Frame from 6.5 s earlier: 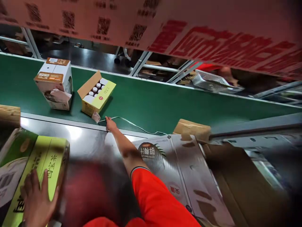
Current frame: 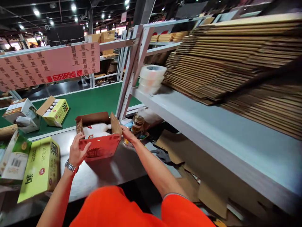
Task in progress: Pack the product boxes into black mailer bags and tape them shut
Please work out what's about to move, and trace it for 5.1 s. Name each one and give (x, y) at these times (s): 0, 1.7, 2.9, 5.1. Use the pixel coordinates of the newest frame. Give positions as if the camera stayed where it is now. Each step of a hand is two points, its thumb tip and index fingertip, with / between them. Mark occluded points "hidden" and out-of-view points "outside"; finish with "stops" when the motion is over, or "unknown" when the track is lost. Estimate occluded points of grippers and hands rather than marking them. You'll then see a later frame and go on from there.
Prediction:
yellow tape dispenser: (126, 141) (126, 141) (126, 141) (104, 131)
left hand: (90, 142)/(85, 135) (85, 137)/(66, 127) (86, 134)/(85, 125) unknown
right hand: (114, 129)/(114, 128) (150, 114)/(151, 117) unknown

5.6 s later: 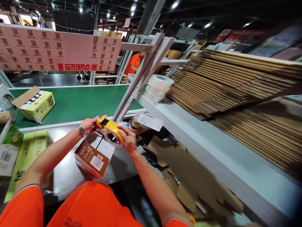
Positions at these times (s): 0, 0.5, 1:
yellow tape dispenser: (111, 131) (143, 160) (131, 157)
left hand: (102, 118)/(101, 123) (86, 122)/(83, 125) (81, 132)/(81, 130)
right hand: (118, 130)/(116, 127) (145, 165)/(140, 156) (126, 157)/(125, 152)

